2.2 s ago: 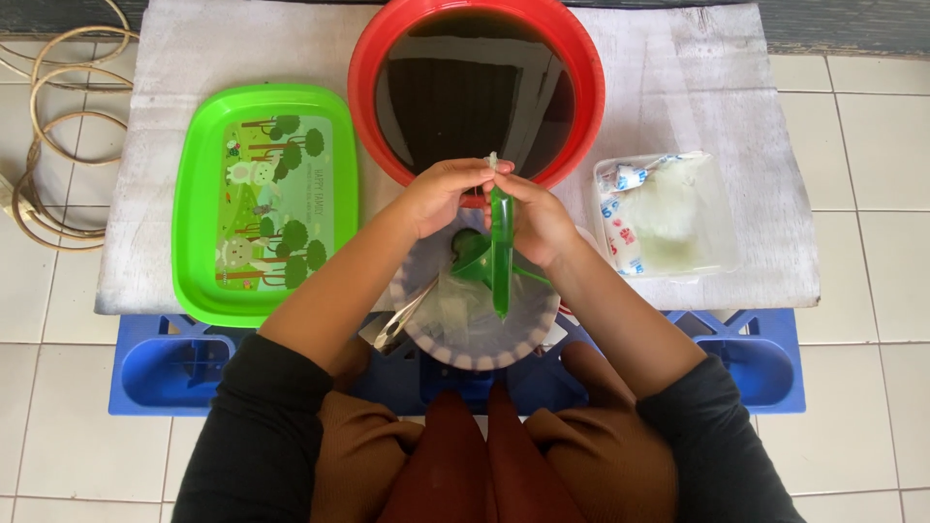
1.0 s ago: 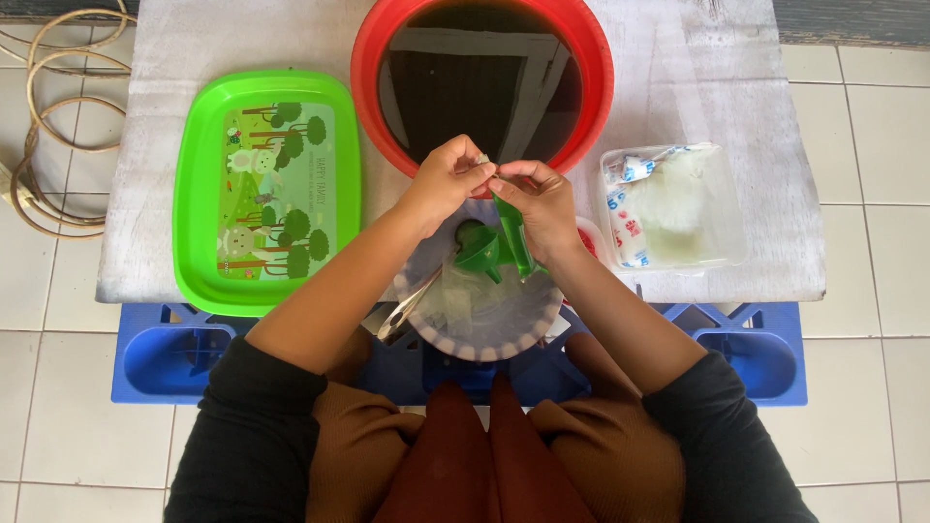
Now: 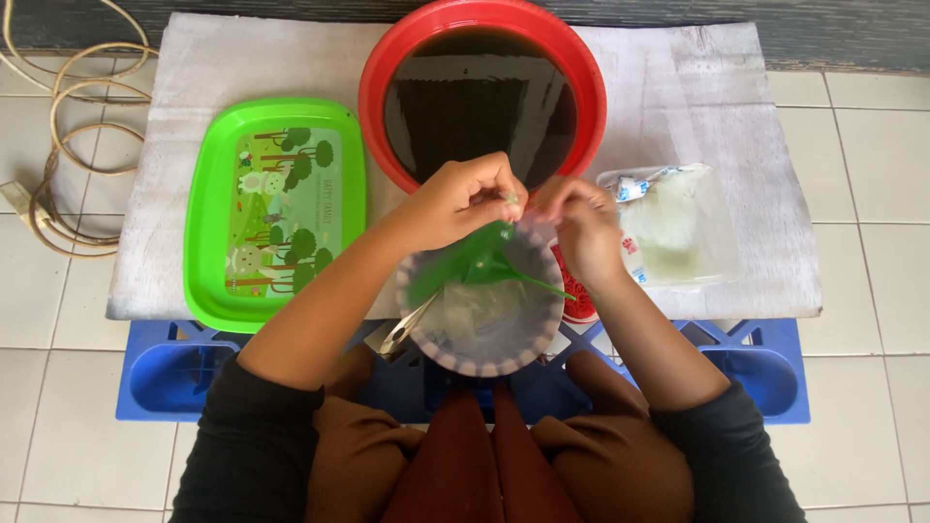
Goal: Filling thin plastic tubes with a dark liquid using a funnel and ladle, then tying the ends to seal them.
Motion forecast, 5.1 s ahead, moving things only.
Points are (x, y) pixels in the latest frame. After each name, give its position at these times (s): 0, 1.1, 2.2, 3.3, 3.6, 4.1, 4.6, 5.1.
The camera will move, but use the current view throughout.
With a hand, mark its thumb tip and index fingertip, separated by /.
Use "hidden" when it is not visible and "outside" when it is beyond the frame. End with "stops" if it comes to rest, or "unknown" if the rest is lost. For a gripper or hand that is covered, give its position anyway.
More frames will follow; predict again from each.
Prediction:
thin plastic tube of green liquid: (459, 259) (617, 162) (513, 250) (520, 269) (502, 256) (506, 278) (473, 251) (455, 248)
red rubber band: (526, 212) (545, 188) (520, 216) (517, 234) hidden hidden hidden hidden
left hand: (520, 210)/(511, 205) (522, 177)/(517, 176) (518, 201)/(512, 204) (517, 233)/(495, 240) (498, 231)/(493, 238) (484, 232)/(483, 238) (446, 221)/(443, 228) (411, 190)/(423, 191)
right hand: (557, 208)/(547, 221) (593, 191)/(604, 166) (509, 213)/(566, 122) (504, 251)/(514, 220) (495, 249)/(499, 236) (496, 246)/(492, 246) (477, 223)/(477, 225) (448, 213)/(452, 217)

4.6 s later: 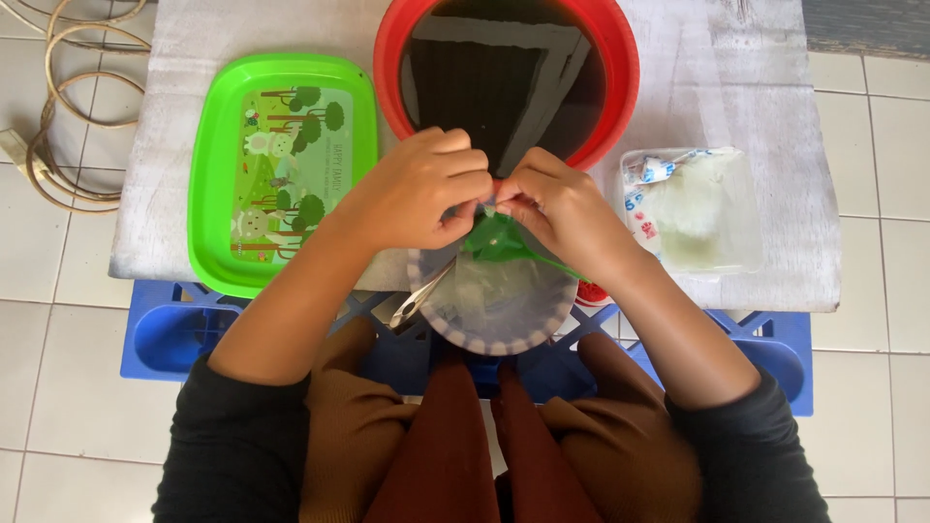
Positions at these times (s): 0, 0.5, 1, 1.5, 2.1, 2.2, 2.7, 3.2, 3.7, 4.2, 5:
thin plastic tube of green liquid: (497, 230) (472, 225) (464, 224) (461, 221) (463, 220) (463, 220) (462, 223) (461, 221) (462, 223) (467, 222) (471, 219)
left hand: (470, 196)/(467, 204) (430, 161)/(442, 163) (455, 194)/(462, 179) (459, 187)/(463, 187) (470, 200)/(465, 194) (470, 199)/(465, 194) (476, 203)/(468, 199) (469, 200)/(467, 194) (471, 206)/(467, 199) (480, 197)/(480, 194) (480, 191)/(474, 189)
right hand: (503, 200)/(503, 202) (466, 187)/(470, 191) (463, 208)/(464, 205) (468, 205)/(466, 196) (477, 198)/(472, 189) (475, 191)/(466, 181) (464, 189)/(469, 200) (467, 194)/(462, 193) (465, 195)/(463, 198) (486, 192)/(487, 194) (496, 182)/(503, 152)

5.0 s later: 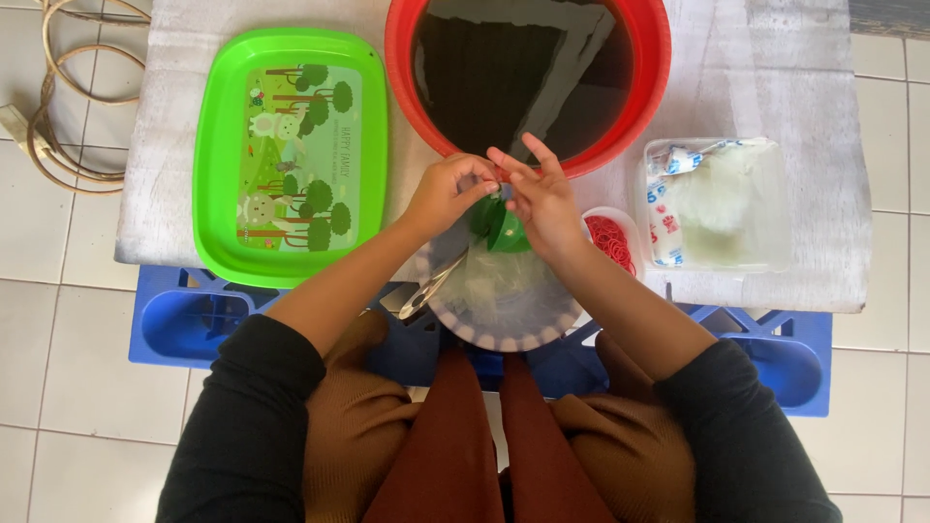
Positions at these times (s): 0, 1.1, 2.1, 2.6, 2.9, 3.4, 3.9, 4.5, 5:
left hand: (497, 185)/(491, 183) (503, 201)/(480, 178) (486, 187)/(490, 192) (484, 194)/(472, 200) (475, 176)/(484, 186) (489, 183)/(497, 175) (477, 177)/(483, 174) (493, 203)/(483, 198) (503, 212)/(483, 203)
right hand: (514, 176)/(523, 143) (502, 179)/(521, 127) (480, 199)/(489, 157) (480, 205)/(500, 193) (489, 189)/(514, 184) (486, 198)/(510, 206) (495, 199)/(500, 193) (494, 186)/(494, 174) (488, 192)/(492, 201)

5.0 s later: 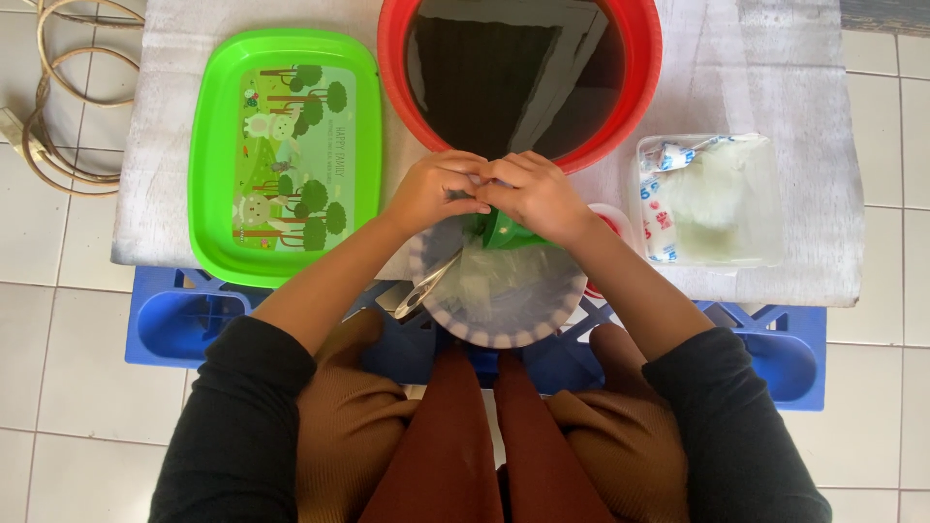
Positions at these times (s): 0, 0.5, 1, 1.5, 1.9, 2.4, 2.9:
left hand: (496, 207)/(476, 198) (486, 193)/(478, 197) (484, 179)/(477, 190) (496, 187)/(486, 191) (506, 204)/(491, 193) (491, 202)/(474, 193) (498, 202)/(479, 193)
right hand: (481, 187)/(485, 196) (491, 194)/(491, 195) (494, 190)/(497, 184) (506, 183)/(504, 154) (498, 176)/(533, 130) (480, 192)/(500, 132) (487, 192)/(482, 159)

